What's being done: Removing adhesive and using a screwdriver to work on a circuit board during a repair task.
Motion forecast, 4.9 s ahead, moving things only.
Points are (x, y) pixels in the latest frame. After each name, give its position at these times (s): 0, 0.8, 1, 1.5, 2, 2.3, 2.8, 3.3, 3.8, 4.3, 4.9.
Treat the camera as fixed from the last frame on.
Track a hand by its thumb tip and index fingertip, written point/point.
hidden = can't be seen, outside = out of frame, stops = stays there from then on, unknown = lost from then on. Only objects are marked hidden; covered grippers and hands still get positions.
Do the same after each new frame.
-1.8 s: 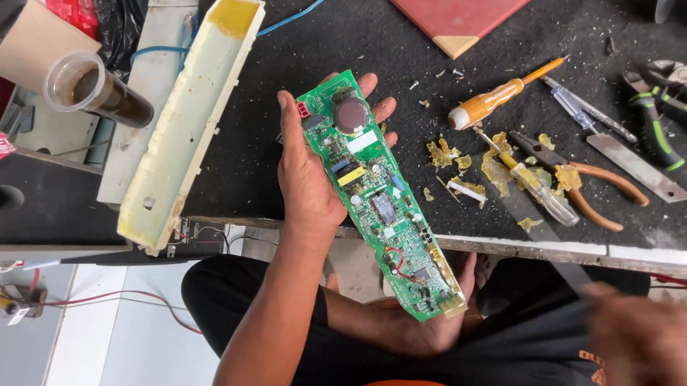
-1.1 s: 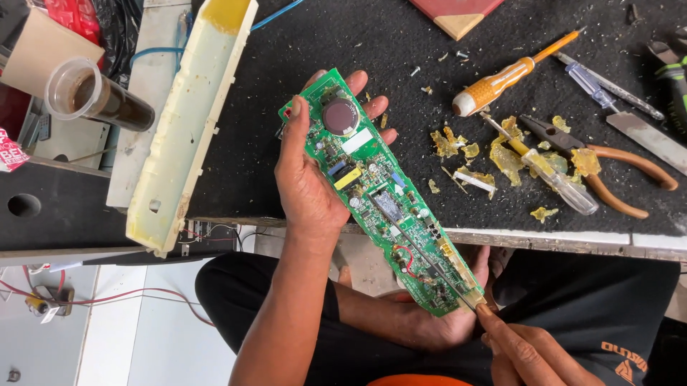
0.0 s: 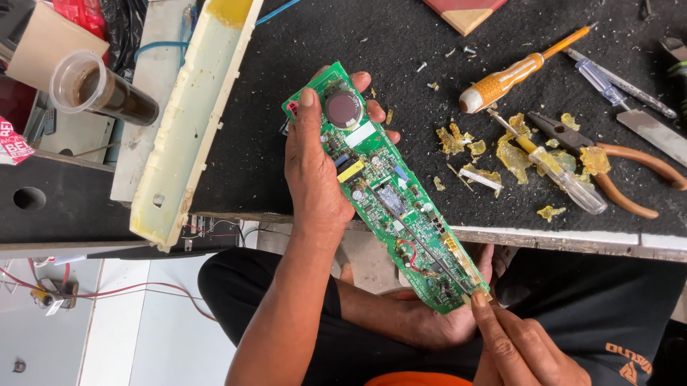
long thin metal screwdriver: (440, 264) (435, 267) (432, 264) (430, 266) (427, 264) (429, 267) (430, 263) (431, 269) (434, 271) (418, 278) (402, 288)
left hand: (306, 93)/(365, 80) (306, 98)/(336, 72) (304, 97)/(339, 75) (306, 98)/(334, 74) (308, 98)/(352, 81) (306, 99)/(332, 71) (307, 102)/(333, 70) (306, 103)/(333, 70) (308, 104)/(333, 69) (300, 104)/(326, 72) (299, 105)/(322, 72)
right hand: (514, 311)/(478, 290) (476, 324)/(460, 289) (469, 315)/(459, 293) (499, 323)/(462, 293) (478, 315)/(455, 298) (493, 324)/(459, 295) (499, 318)/(459, 293) (469, 328)/(458, 294) (475, 327)/(461, 298) (462, 331)/(437, 316) (420, 356)/(413, 314)

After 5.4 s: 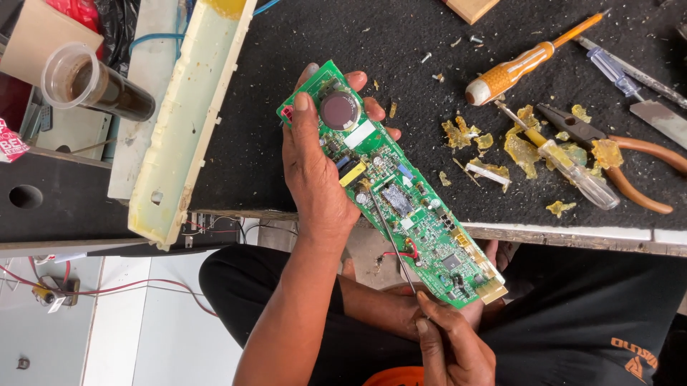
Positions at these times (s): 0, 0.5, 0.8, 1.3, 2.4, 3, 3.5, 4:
long thin metal screwdriver: (403, 265) (414, 265) (413, 262) (458, 271) (445, 282) (441, 286) (421, 285) (416, 280)
left hand: (301, 101)/(325, 68) (299, 100)/(321, 66) (297, 100)/(315, 65) (304, 101)/(324, 65) (285, 107)/(301, 68) (277, 111)/(290, 75) (276, 119)/(284, 85) (274, 124)/(283, 88)
right hand: (423, 319)/(421, 298) (447, 321)/(436, 300) (445, 320)/(439, 300) (503, 323)/(486, 302) (486, 366)/(471, 320) (474, 373)/(470, 320) (466, 361)/(444, 317) (478, 338)/(448, 308)

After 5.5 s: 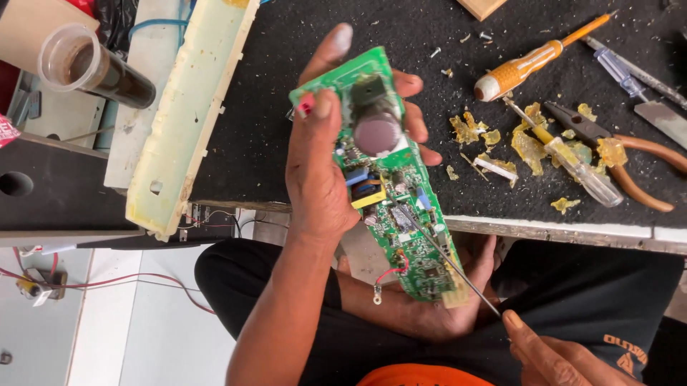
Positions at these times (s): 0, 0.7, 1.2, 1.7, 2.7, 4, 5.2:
green circuit board: (391, 195) (394, 193) (400, 199) (466, 87) (379, 177) stops
long thin metal screwdriver: (469, 283) (522, 280) (550, 269) (628, 260) (469, 250) (480, 239) (488, 237)
left hand: (327, 101)/(348, 37) (400, 84)/(429, 16) (439, 96)/(480, 43) (482, 83)/(504, 1) (467, 83)/(501, 84) (445, 70)/(495, 85) (446, 71)/(497, 86)
right hand: (545, 380)/(505, 327) (594, 355)/(565, 305) (611, 374)/(595, 288) (661, 289)/(638, 302) (539, 300)/(512, 273) (553, 264)/(521, 264) (549, 272)/(534, 262)

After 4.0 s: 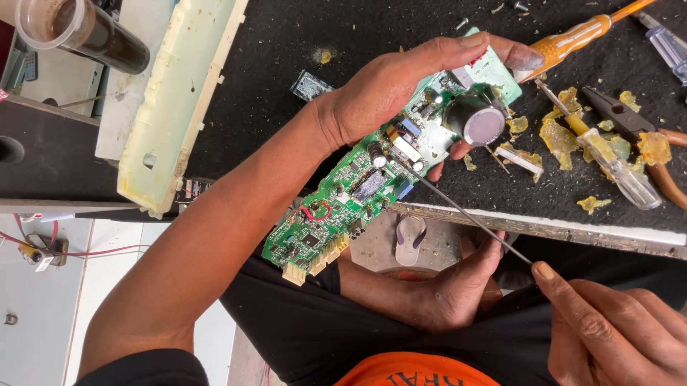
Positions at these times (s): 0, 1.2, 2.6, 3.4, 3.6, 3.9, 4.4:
long thin metal screwdriver: (496, 237) (506, 236) (513, 278) (483, 252) (484, 255) (495, 267) (491, 268)
left hand: (482, 43)/(536, 65) (484, 44)/(539, 66) (473, 38)/(533, 61) (475, 39)/(532, 53) (471, 40)/(527, 53) (464, 38)/(526, 48) (455, 32)/(527, 51)
right hand: (575, 269)/(540, 267) (570, 278)/(556, 267) outside/(570, 319) (531, 321)/(516, 282) (533, 351)/(514, 297) (541, 354)/(528, 297) (522, 325)/(514, 315)

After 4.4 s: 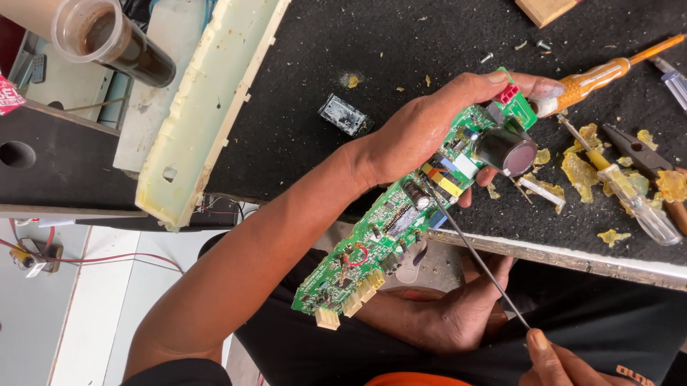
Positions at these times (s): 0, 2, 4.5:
long thin metal screwdriver: (502, 293) (499, 289) (489, 287)
left hand: (500, 75)/(561, 94) (474, 67)/(543, 84) (460, 66)/(531, 75)
right hand: (534, 352)/(526, 341) (537, 358)/(525, 337) (518, 355)/(508, 337)

